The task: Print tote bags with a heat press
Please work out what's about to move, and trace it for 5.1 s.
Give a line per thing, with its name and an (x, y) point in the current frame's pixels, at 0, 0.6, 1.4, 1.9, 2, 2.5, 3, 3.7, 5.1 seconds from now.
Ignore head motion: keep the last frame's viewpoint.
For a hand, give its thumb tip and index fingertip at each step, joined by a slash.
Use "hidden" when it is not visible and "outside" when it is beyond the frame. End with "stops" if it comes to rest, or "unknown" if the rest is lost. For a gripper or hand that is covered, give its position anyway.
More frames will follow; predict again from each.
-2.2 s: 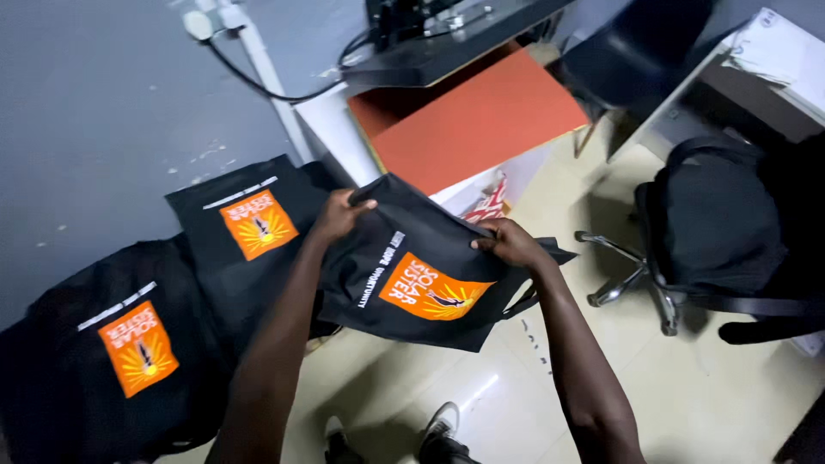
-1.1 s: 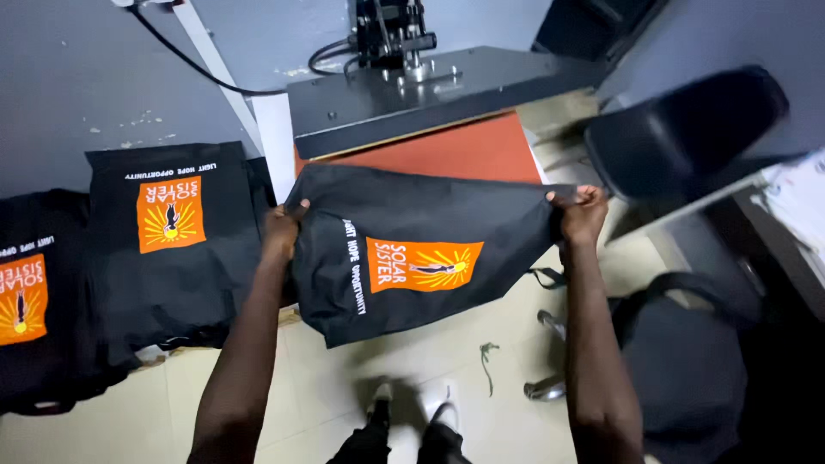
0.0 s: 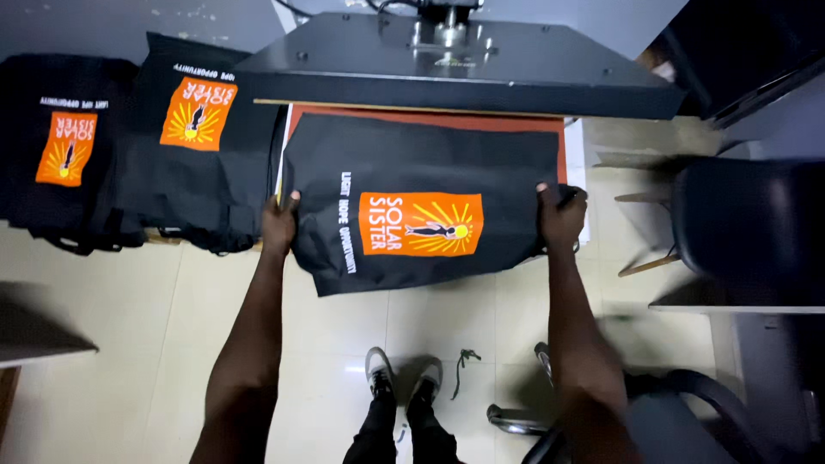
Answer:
black tote bag with orange logo: (419, 206) (433, 218) (431, 197) (447, 180) (441, 176) (439, 177) (445, 174) (439, 165) (439, 169)
left hand: (300, 193)/(289, 197) (304, 219)/(304, 231) (288, 226)/(279, 221) (332, 199)/(324, 188) (325, 205)/(316, 199) (321, 203)/(314, 205) (336, 211)/(300, 178) (349, 213)/(344, 192) (430, 242)/(424, 224)
right hand: (535, 187)/(562, 194) (547, 228)/(560, 245) (535, 251)/(542, 253) (578, 202)/(602, 199) (573, 197)/(595, 189) (562, 225)/(566, 235) (576, 228)/(590, 213) (493, 224)/(519, 202) (465, 240)/(472, 213)

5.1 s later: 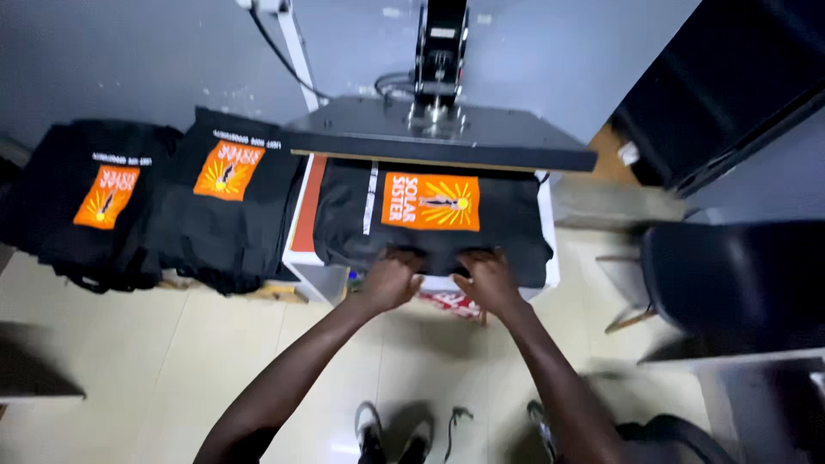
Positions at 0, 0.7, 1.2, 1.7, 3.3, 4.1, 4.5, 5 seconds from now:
black tote bag with orange logo: (432, 217) (421, 270) stops
black heat press lid with lever handle: (438, 129) (438, 129) (441, 145) (435, 163) (430, 192) (425, 191) stops
left hand: (424, 274)/(419, 262) outside outside outside (433, 227)/(423, 238) (422, 225)/(416, 222) (416, 220)/(414, 220) (416, 220)/(413, 220)
right hand: (453, 276)/(459, 254) outside outside outside (423, 234)/(428, 232) (418, 231)/(421, 228) (420, 226)/(422, 226) (421, 224)/(422, 225)

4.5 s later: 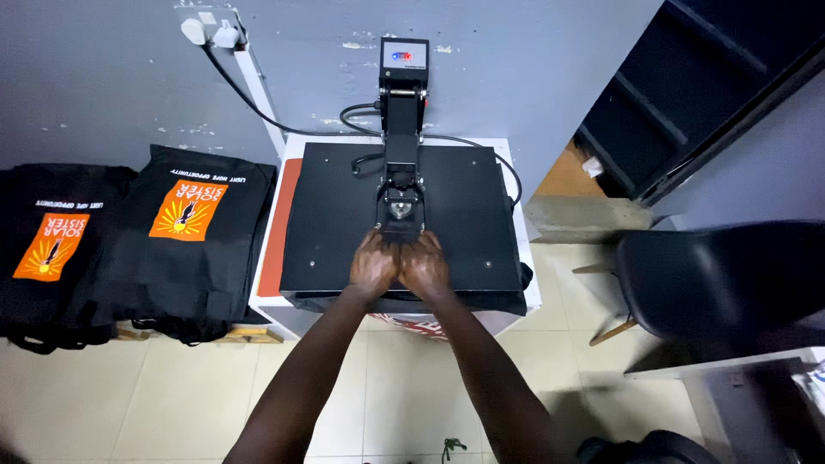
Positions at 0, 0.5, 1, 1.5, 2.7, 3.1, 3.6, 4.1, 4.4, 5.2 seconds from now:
black heat press lid with lever handle: (401, 217) (400, 216) (400, 218) (401, 218) (406, 215) (403, 215) (408, 222) (408, 241) (416, 223) (412, 147)
left hand: (397, 251)/(394, 251) (396, 252)/(394, 251) (397, 253)/(395, 251) (397, 254)/(394, 250) (402, 225)/(386, 207) (399, 201)/(385, 201) (406, 175)/(394, 204) (398, 217)/(390, 226) (408, 192)/(399, 194) outside
right hand: (402, 257)/(404, 257) (402, 256)/(403, 257) (401, 255)/(403, 257) (400, 256)/(402, 258) (396, 258)/(399, 227) (399, 208)/(425, 193) (409, 181)/(414, 215) (407, 248)/(423, 251) (412, 171)/(428, 193) outside

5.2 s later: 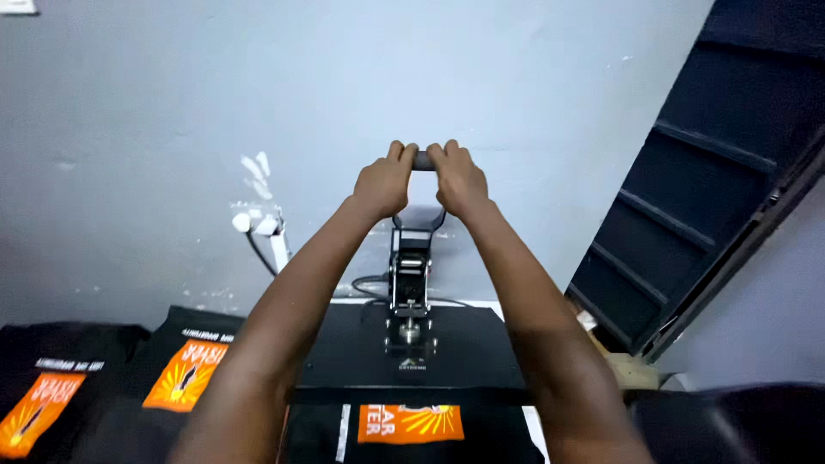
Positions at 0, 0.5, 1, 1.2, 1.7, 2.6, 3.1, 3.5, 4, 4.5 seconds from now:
black tote bag with orange logo: (410, 432) (410, 432) (410, 432) (410, 432) (421, 442) (421, 440) outside outside outside outside
black heat press lid with lever handle: (411, 342) (414, 342) (419, 336) (416, 321) stops
left hand: (400, 183)/(417, 152) (398, 172)/(416, 120) (405, 190)/(424, 139) (436, 243)/(437, 201) outside/(454, 462) outside outside outside outside outside
right hand: (446, 179)/(431, 160) (443, 159)/(433, 124) (441, 189)/(441, 137) (440, 242)/(445, 199) outside/(448, 455) outside outside outside outside outside

